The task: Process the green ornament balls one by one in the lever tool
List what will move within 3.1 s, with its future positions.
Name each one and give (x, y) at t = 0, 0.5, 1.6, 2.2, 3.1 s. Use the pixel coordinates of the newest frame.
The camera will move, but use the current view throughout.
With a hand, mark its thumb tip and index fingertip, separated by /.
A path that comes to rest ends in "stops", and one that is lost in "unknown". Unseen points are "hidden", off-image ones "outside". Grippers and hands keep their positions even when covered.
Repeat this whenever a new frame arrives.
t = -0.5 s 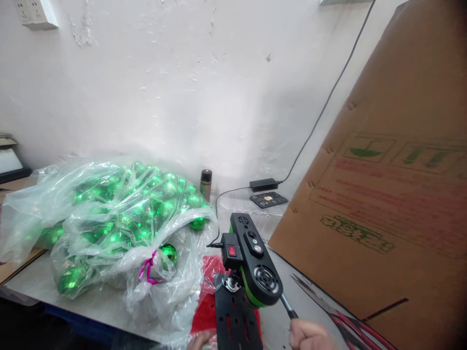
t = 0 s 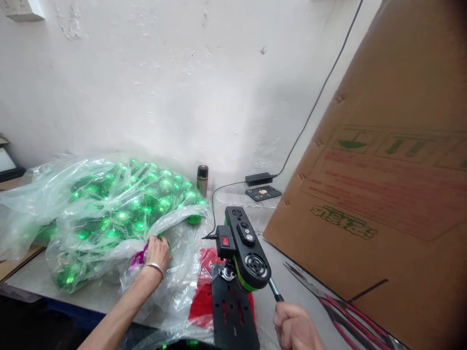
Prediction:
green faceted ornament ball: (161, 244) (187, 261) hidden (232, 310) (234, 305)
left hand: (174, 246)/(169, 246) (187, 268)/(188, 251) unknown

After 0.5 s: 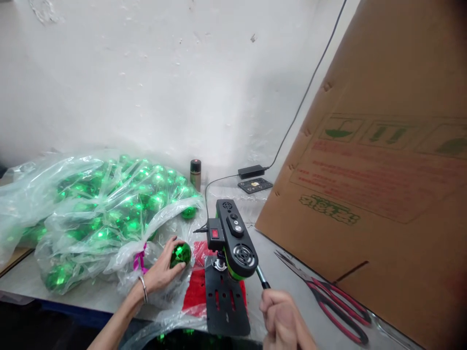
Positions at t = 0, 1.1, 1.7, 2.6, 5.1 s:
green faceted ornament ball: (180, 255) hidden (224, 298) (226, 295) hidden

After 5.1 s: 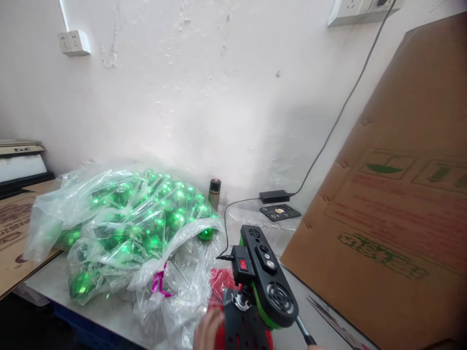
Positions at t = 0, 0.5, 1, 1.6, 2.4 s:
green faceted ornament ball: (206, 232) (208, 230) (219, 310) outside (247, 343)

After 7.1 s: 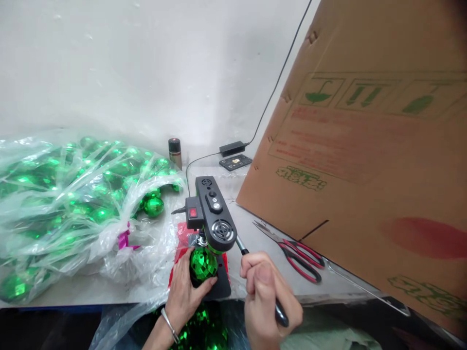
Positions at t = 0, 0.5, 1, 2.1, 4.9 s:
green faceted ornament ball: (204, 263) (210, 265) (211, 267) (213, 267) hidden
left hand: (207, 273)/(193, 248) (215, 276)/(203, 248) (217, 279)/(204, 248) (218, 280)/(206, 248) (168, 202)/(159, 203)

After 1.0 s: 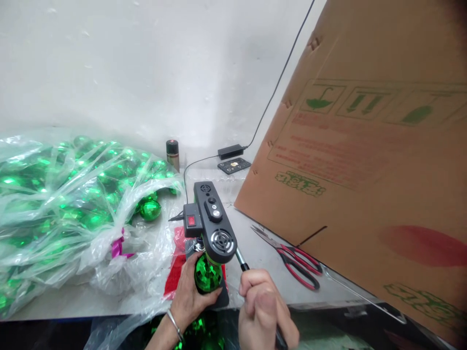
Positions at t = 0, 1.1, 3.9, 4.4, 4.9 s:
green faceted ornament ball: (150, 208) (150, 208) (158, 208) (179, 265) (204, 278)
left hand: (214, 287)/(201, 254) (215, 287)/(203, 254) (165, 206)/(155, 206) (176, 258)/(173, 248) (206, 282)/(192, 255)

